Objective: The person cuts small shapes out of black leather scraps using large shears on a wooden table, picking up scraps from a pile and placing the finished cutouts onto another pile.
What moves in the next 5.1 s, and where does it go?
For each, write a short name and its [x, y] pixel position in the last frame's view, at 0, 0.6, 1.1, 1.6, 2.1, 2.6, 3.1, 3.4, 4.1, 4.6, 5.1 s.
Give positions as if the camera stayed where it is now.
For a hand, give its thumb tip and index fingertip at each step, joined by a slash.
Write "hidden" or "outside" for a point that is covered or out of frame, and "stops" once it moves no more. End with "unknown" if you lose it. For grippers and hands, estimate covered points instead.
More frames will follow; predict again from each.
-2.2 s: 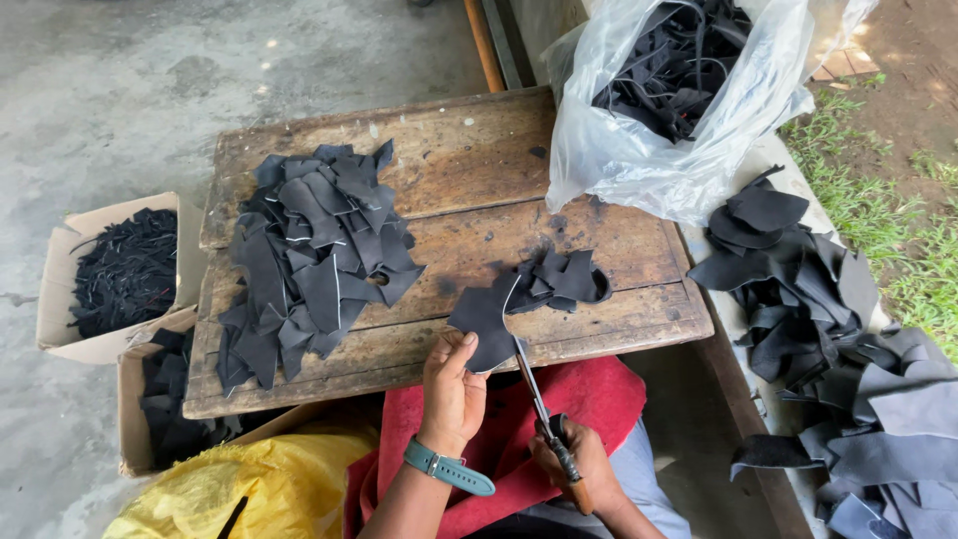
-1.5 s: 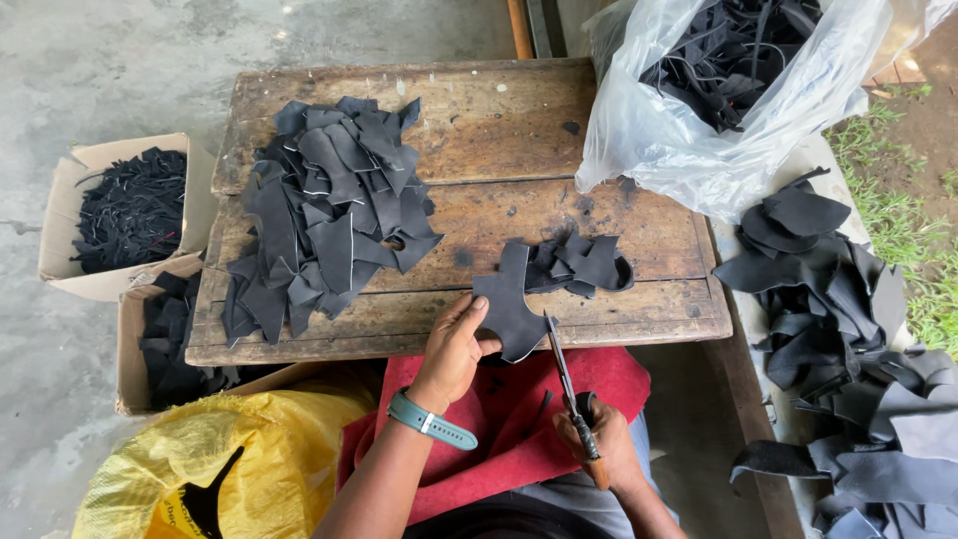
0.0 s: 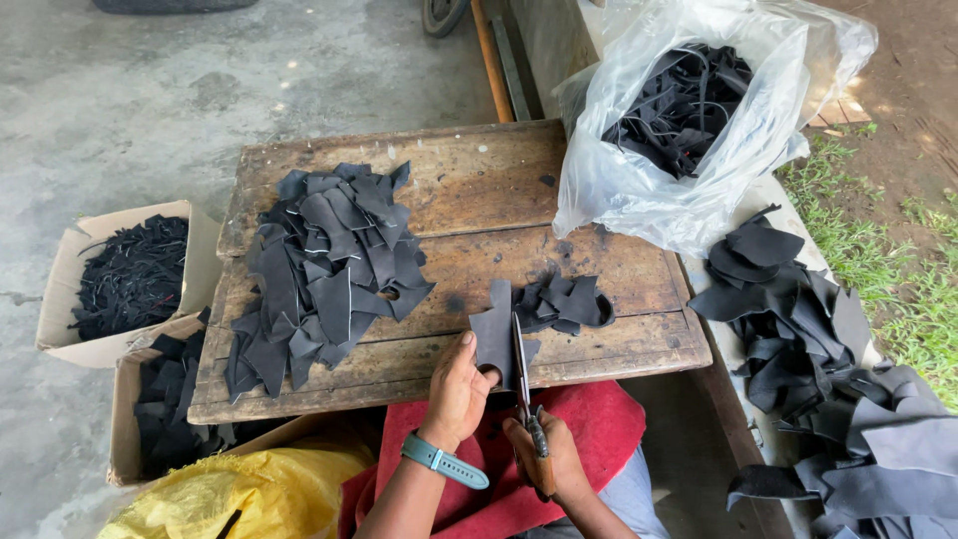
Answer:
large shears: [528, 410] [535, 413] [533, 408] [531, 408] [546, 441] [557, 426] [555, 424] [557, 414] [564, 412] [554, 429] [550, 430]
large black leather scrap with white edge: [495, 332] [493, 352] [495, 356] [493, 357] [498, 324] [520, 326] [523, 334] [530, 351] [541, 389] [486, 325] [500, 325]
left hand: [466, 339]/[475, 335] [474, 320]/[486, 321] [489, 315]/[504, 324] [484, 345]/[508, 309] [494, 349]/[494, 302] [521, 352]/[519, 308] [527, 359]/[519, 309] [537, 368]/[533, 314] [542, 362]/[529, 327] [496, 347]/[461, 292] [507, 344]/[495, 290]
right hand: [509, 423]/[522, 439] [520, 430]/[534, 444] [521, 426]/[541, 441] [518, 423]/[535, 437] [535, 471]/[528, 446] [541, 450]/[543, 442] [537, 439]/[546, 449] [538, 423]/[544, 442] [546, 419]/[551, 438] [537, 449]/[542, 452] [534, 445]/[532, 448]

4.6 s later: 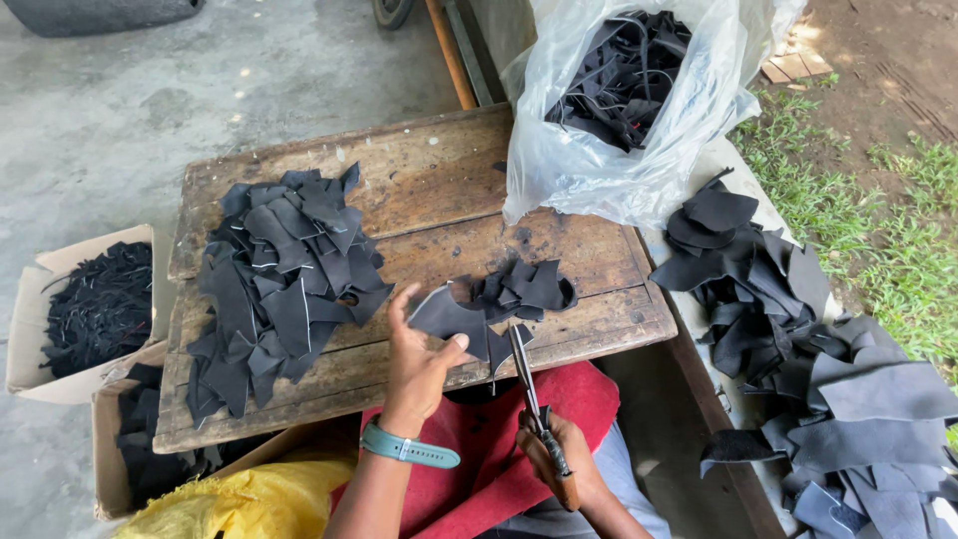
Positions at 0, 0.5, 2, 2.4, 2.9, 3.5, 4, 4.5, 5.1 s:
large shears: [536, 415] [530, 417] [534, 402] [532, 399] [527, 387] [513, 399] [514, 397] [521, 382] [536, 403]
large black leather scrap with white edge: [452, 320] [468, 317] [493, 332] [491, 336] [492, 336] [485, 352] [472, 337] [490, 347] [388, 275]
left hand: [464, 342]/[423, 291] [474, 337]/[456, 284] [491, 340]/[482, 295] [488, 327]/[483, 296] [492, 328]/[485, 296] [481, 336]/[484, 317] [468, 326]/[463, 301] [491, 339]/[488, 307] [376, 260]/[366, 231]
right hand: [521, 437]/[526, 439] [515, 434]/[515, 437] [517, 417]/[522, 429] [513, 414]/[514, 416] [509, 400]/[522, 421] [483, 421]/[494, 435] [497, 409]/[491, 414] [502, 392]/[502, 401] [516, 420]/[526, 443]

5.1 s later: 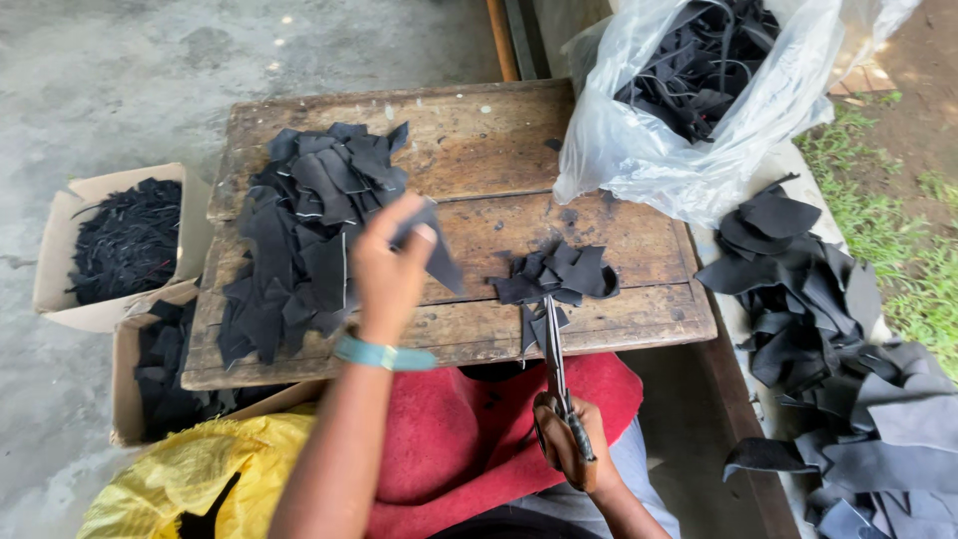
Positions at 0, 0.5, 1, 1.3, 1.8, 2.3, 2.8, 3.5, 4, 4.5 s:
large shears: [563, 394] [602, 408] [596, 404] [597, 401] [593, 405] [553, 433] [543, 427] [548, 405] [597, 429] [595, 413]
large black leather scrap with white edge: [431, 247] [333, 182] stops
small black leather offcut: [530, 326] [530, 326] [530, 326] [521, 325] [509, 304] [505, 299] [501, 304] [519, 325] hidden hidden
left hand: [427, 230]/[419, 199] [531, 324]/[519, 289] [517, 336]/[515, 304] [508, 339]/[498, 306] [509, 324]/[498, 303] [509, 316]/[506, 300] [507, 322]/[504, 295] [531, 347]/[528, 320] [411, 210]/[390, 175] [591, 253]/[598, 239]
right hand: [541, 408]/[550, 432] [584, 415]/[587, 439] [576, 414]/[582, 438] [580, 411]/[583, 436] [573, 415]/[578, 440] [540, 451]/[542, 456] [534, 450]/[535, 454] [531, 425]/[534, 440] [578, 433]/[579, 453] [583, 427]/[580, 447]

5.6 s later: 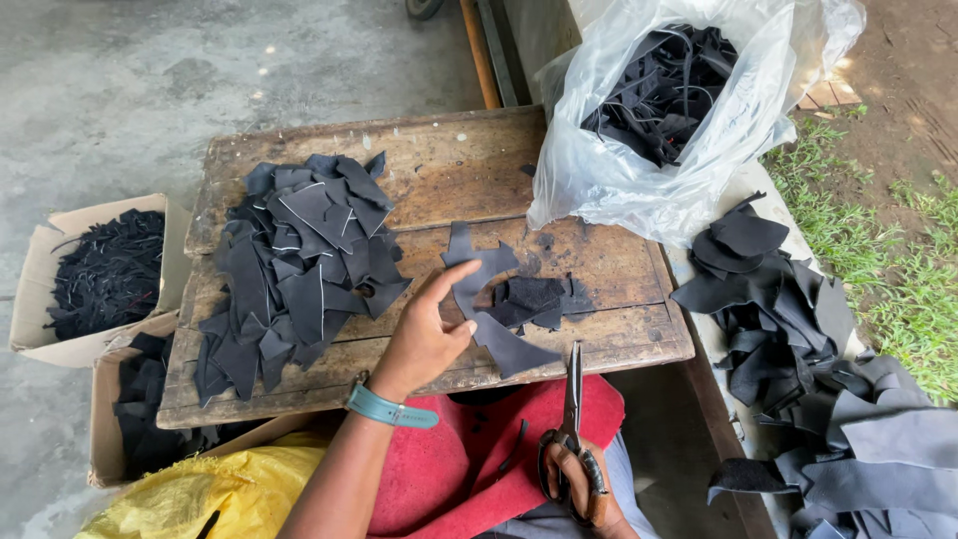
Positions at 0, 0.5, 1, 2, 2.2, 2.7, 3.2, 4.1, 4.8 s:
large shears: [572, 434] [550, 446] [506, 408] [519, 393] [529, 377] [539, 351] [602, 397] [593, 428] [541, 435]
long notched black leather scrap: [476, 277] [447, 273] [458, 289] [470, 299] [492, 310] [503, 314] hidden hidden hidden
triangular black leather piece: [513, 350] [526, 329] [550, 346] [550, 346] [550, 346] [550, 346] [550, 346] [544, 297] [479, 349]
left hand: [471, 324]/[479, 261] [457, 305]/[459, 283] [483, 333]/[476, 288] [494, 329]/[486, 289] [511, 349]/[507, 307] [522, 353]/[518, 300] [353, 222]/[325, 188] [485, 306]/[473, 268] [489, 364]/[497, 356]
right hand: [558, 445]/[554, 467] [536, 475]/[534, 486] [491, 424]/[490, 433] [501, 408]/[507, 417] [510, 393]/[516, 408] [522, 362]/[523, 385] [588, 415]/[587, 436] [576, 443]/[578, 457] [530, 459]/[527, 455]

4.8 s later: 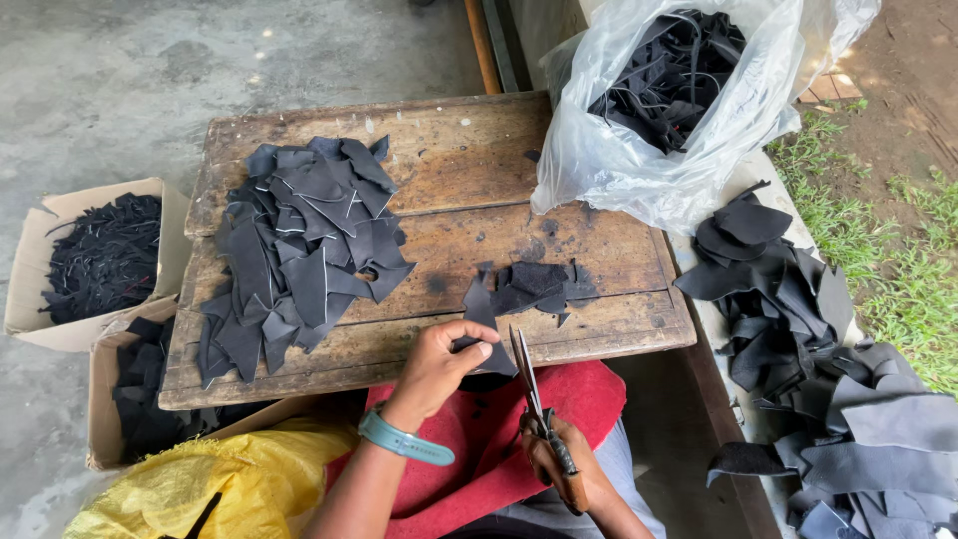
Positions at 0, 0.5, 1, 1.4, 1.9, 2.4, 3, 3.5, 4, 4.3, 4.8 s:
large shears: [540, 419] [562, 420] [548, 421] [540, 412] [540, 403] [541, 410] [553, 408] [557, 411] [577, 406] [579, 410] [596, 380]
triangular black leather piece: [484, 329] [531, 387] [516, 311] [516, 311] [524, 330] [532, 346] [555, 372] [510, 370] hidden hidden hidden
small angular black leather scrap: hidden hidden hidden hidden hidden hidden hidden hidden [503, 297] [537, 284] [530, 298]
left hand: [490, 349]/[497, 341] [488, 414]/[497, 411] [504, 337]/[502, 300] [517, 327]/[515, 299] [523, 347]/[521, 317] [521, 341]/[519, 305] [540, 366]/[540, 325] [510, 359]/[510, 325] [481, 285]/[476, 257] [541, 289]/[536, 269] [509, 313]/[543, 294]
right hand: [530, 443]/[526, 440] [546, 441]/[545, 438] [534, 448]/[529, 440] [527, 433]/[521, 420] [524, 423]/[527, 427] [524, 422]/[526, 435] [530, 419]/[529, 434] [535, 427]/[539, 443] [562, 418]/[563, 440] [562, 420]/[562, 437] [571, 393]/[564, 407]

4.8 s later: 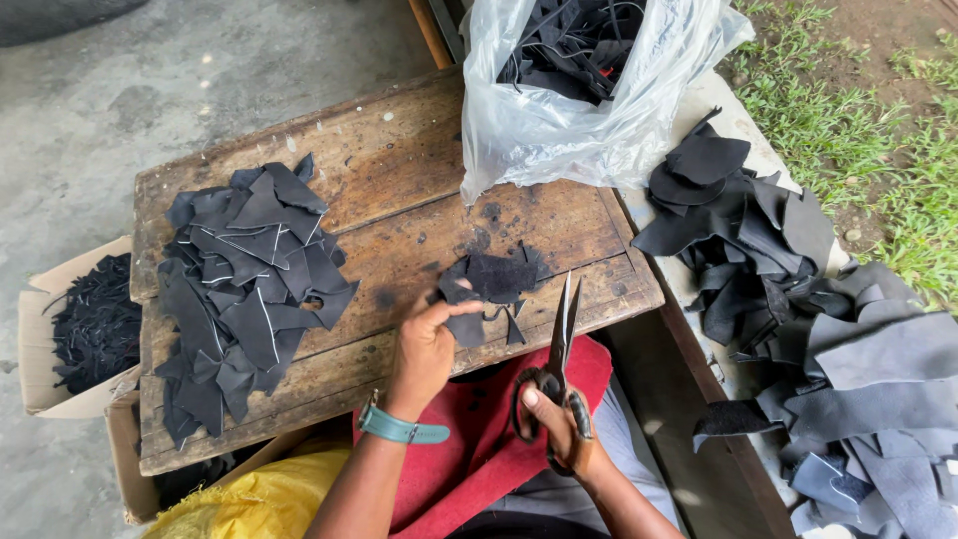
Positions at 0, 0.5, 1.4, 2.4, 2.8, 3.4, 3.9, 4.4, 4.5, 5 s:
large shears: [555, 374] [514, 356] [502, 405] [506, 405] [516, 407] [521, 416] [554, 402] [552, 402] [553, 406] [498, 430]
small angular black leather scrap: [463, 304] [451, 348] [424, 328] [434, 345] [455, 362] [435, 380] hidden hidden hidden hidden
rectangular black leather scrap: hidden [458, 291] [458, 291] [458, 291] [458, 291] [458, 291] [458, 291] [485, 282] [450, 254] [435, 301]
left hand: [445, 323]/[476, 297] [460, 359]/[464, 326] [443, 342]/[428, 294] [451, 360]/[435, 308] [471, 376]/[454, 322] [438, 372]/[429, 327] [279, 249]/[242, 219] [468, 265]/[469, 267] [444, 246]/[448, 244] [436, 294]/[426, 281]
right hand: [528, 393]/[526, 407] [488, 378]/[485, 389] [490, 428]/[491, 424] [491, 425]/[497, 435] [496, 429]/[501, 444] [509, 443]/[516, 463] [536, 418]/[544, 443] [536, 416]/[537, 434] [533, 420]/[537, 437] [480, 449]/[481, 456]

